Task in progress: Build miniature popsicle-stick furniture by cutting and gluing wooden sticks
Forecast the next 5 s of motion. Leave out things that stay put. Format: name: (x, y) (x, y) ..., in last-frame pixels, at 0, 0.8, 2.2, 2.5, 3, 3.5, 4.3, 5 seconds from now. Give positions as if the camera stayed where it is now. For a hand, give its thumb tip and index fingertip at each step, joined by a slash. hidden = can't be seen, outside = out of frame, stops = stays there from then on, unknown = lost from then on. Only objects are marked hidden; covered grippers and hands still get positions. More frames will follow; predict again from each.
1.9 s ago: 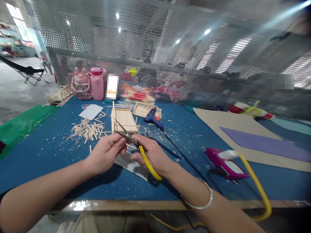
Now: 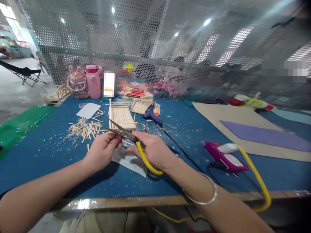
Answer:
left hand: (120, 135)/(119, 147) (119, 143)/(120, 152) (122, 145)/(124, 153) (120, 146)/(125, 152) (124, 146)/(129, 151) (126, 145)/(129, 153) (118, 140)/(127, 138) (116, 141)/(129, 138)
right hand: (126, 148)/(130, 140) (129, 170)/(128, 138) (129, 175)/(127, 138) (129, 172)/(128, 138) (131, 168)/(129, 139) (130, 160)/(130, 146) (125, 168)/(126, 133) (124, 167)/(126, 136)

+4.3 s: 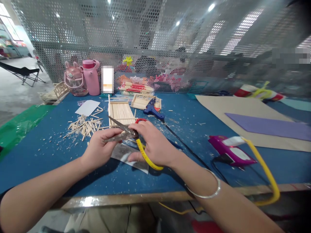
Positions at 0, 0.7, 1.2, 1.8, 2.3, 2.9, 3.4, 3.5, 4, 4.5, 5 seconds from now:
scissors with yellow and red handles: (138, 138) (136, 140) (138, 141) (140, 135) (144, 127) (143, 132) (140, 132) (138, 134) (136, 136) (135, 137) (135, 139)
thin wooden stick: hidden hidden hidden (123, 135) (123, 136) (128, 141) (121, 136) (120, 136) hidden hidden hidden
thin wooden stick: hidden hidden hidden hidden hidden (123, 161) (130, 140) stops
left hand: (118, 137)/(127, 135) (116, 138)/(129, 135) (118, 138)/(126, 141) (122, 132)/(126, 135) (123, 135)/(123, 135) (133, 147)/(135, 128) (126, 134)/(129, 133) (125, 134)/(128, 134) (123, 135)/(127, 130) (122, 134)/(125, 132) (123, 136)/(124, 134)
right hand: (126, 166)/(126, 130) (124, 164)/(127, 132) (127, 157)/(128, 134) (129, 141)/(130, 134) (132, 133)/(134, 128) (129, 141)/(129, 131) (129, 152)/(132, 126) (126, 157)/(130, 128) (123, 155)/(129, 130) (122, 163)/(124, 131) (123, 165)/(125, 133)

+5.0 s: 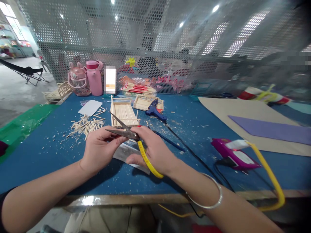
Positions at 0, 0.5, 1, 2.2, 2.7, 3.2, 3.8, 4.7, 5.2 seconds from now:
scissors with yellow and red handles: (138, 140) (139, 137) (138, 138) (139, 140) (171, 135) (173, 138) stops
thin wooden stick: hidden hidden hidden hidden (131, 141) (131, 136) (124, 121) (127, 125) (126, 123)
dark blue pen-shaped tool: (170, 141) (170, 141) (170, 141) (170, 141) (151, 151) (162, 164) stops
left hand: (125, 137)/(127, 134) (121, 129)/(123, 129) (123, 132)/(128, 136) (123, 133)/(125, 141) (126, 142)/(136, 138) (129, 140)/(134, 137) (109, 126)/(114, 120) (117, 123)/(116, 126) (117, 124)/(115, 125)
right hand: (125, 165)/(128, 134) (125, 159)/(127, 130) (123, 162)/(127, 131) (125, 151)/(130, 139) (172, 139)/(170, 134) (135, 139)/(133, 139) (134, 124)/(134, 127) (137, 127)/(138, 119) (137, 123)/(134, 122)

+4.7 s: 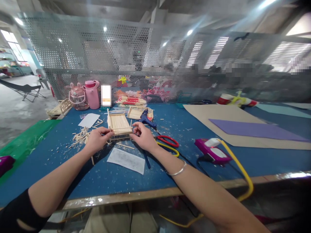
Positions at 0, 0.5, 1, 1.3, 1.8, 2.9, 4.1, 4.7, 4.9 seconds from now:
thin wooden stick: (122, 133) (121, 132) (122, 131) (124, 132) (121, 144) (140, 150) (133, 136) (133, 147) (134, 148)
gray-white sandpaper sheet: (126, 161) (126, 161) (126, 161) (126, 161) (126, 161) (131, 157) (130, 160) (132, 163) (133, 163)
left hand: (113, 132)/(113, 135) (113, 132)/(112, 134) (113, 132)/(112, 135) (115, 135)/(109, 135) (125, 147)/(126, 144) (124, 158)/(124, 154) (128, 174)/(123, 163) (132, 177)/(127, 166) (131, 177)/(127, 166)
right hand: (131, 134)/(131, 128) (130, 131)/(128, 131) (133, 129)/(130, 131) (133, 130)/(132, 132) (127, 146)/(125, 149) (139, 153)/(144, 160) (130, 137)/(130, 143) (127, 150)/(127, 156) (127, 151)/(128, 158)

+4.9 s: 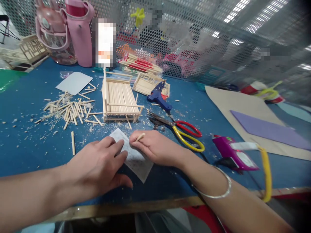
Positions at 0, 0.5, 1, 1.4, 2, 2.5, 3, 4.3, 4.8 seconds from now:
thin wooden stick: (139, 138) (139, 135) (136, 134) (137, 136) (136, 132) (139, 132) (136, 126) (140, 137) (137, 131)
right hand: (128, 141)/(128, 149) (130, 140)/(129, 149) (130, 139)/(128, 146) (130, 141)/(131, 147) (128, 136)/(131, 146) (126, 139)/(133, 143) (126, 132)/(134, 136) (130, 141)/(134, 146) (128, 137)/(132, 142)

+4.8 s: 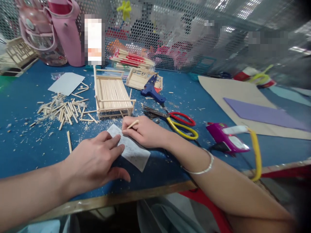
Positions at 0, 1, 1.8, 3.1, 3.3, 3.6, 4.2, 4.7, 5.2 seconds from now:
thin wooden stick: (131, 126) (130, 126) (140, 122) (129, 135) (128, 135) (127, 135) (128, 134) (126, 138) (125, 134)
left hand: (127, 172)/(121, 151) (128, 170)/(121, 150) (121, 143)/(124, 144) (122, 145)/(123, 122) stops
right hand: (123, 132)/(128, 137) (124, 131)/(128, 136) (131, 130)/(134, 137) (137, 137)/(131, 140) (136, 135)/(135, 140) (133, 133)/(137, 137) (132, 132)/(136, 141) (128, 136)/(128, 136) (130, 133)/(133, 138)

